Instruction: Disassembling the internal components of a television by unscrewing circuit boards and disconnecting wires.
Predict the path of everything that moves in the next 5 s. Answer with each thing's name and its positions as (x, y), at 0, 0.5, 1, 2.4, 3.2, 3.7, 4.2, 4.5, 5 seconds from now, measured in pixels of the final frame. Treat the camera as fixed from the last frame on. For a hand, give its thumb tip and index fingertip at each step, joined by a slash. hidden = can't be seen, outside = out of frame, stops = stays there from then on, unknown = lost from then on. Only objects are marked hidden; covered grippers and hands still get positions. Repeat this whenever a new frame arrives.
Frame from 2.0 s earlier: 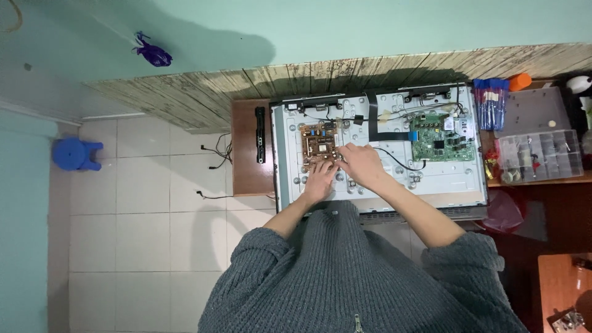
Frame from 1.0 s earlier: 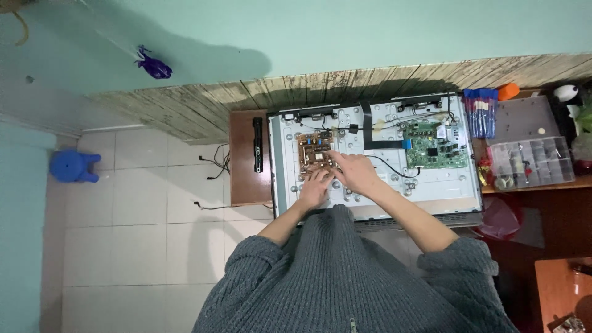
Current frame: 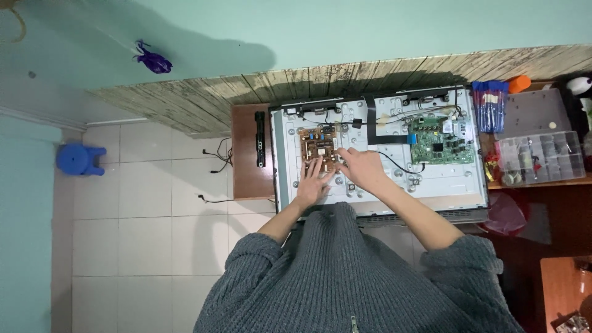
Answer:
left hand: (332, 187)/(336, 170) (334, 189)/(337, 169) (333, 190)/(337, 169) (332, 184)/(338, 169) (332, 182)/(338, 168) (330, 180)/(335, 172) stops

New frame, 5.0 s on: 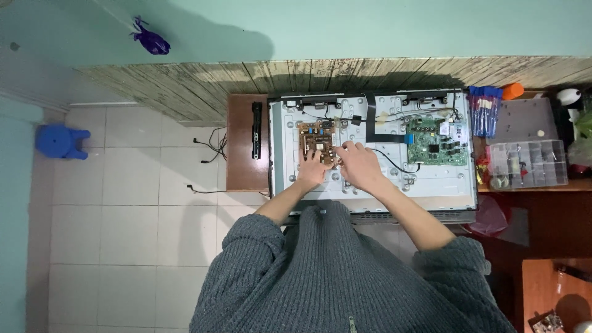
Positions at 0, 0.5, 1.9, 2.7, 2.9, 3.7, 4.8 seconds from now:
right hand: (343, 166)/(337, 153) (341, 161)/(339, 148) (341, 173)/(334, 155) (339, 175)/(334, 153) (343, 165)/(339, 150) (343, 163)/(337, 146) (348, 168)/(350, 161)

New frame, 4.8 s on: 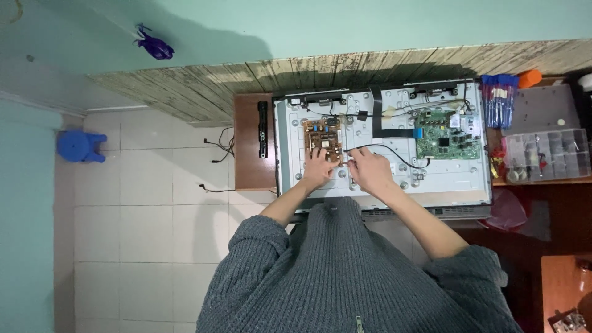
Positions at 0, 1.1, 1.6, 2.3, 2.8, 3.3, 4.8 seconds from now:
right hand: (352, 165)/(353, 158) (346, 166)/(335, 158) (349, 166)/(338, 150) (346, 162)/(343, 152) (348, 165)/(342, 155) (343, 165)/(338, 154) (338, 159)/(337, 151)

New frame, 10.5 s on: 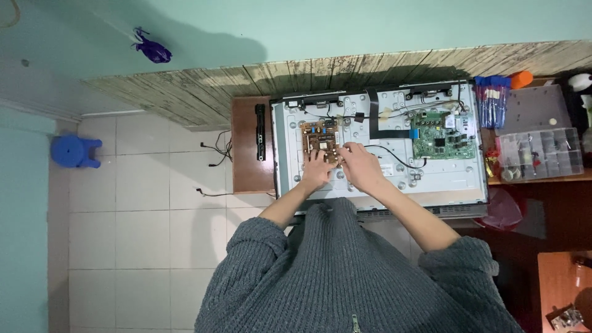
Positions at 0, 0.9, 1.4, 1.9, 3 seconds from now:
left hand: (331, 175)/(335, 167) (331, 173)/(335, 167) (331, 174)/(333, 169) (331, 174)/(334, 168) (345, 165)/(342, 162)

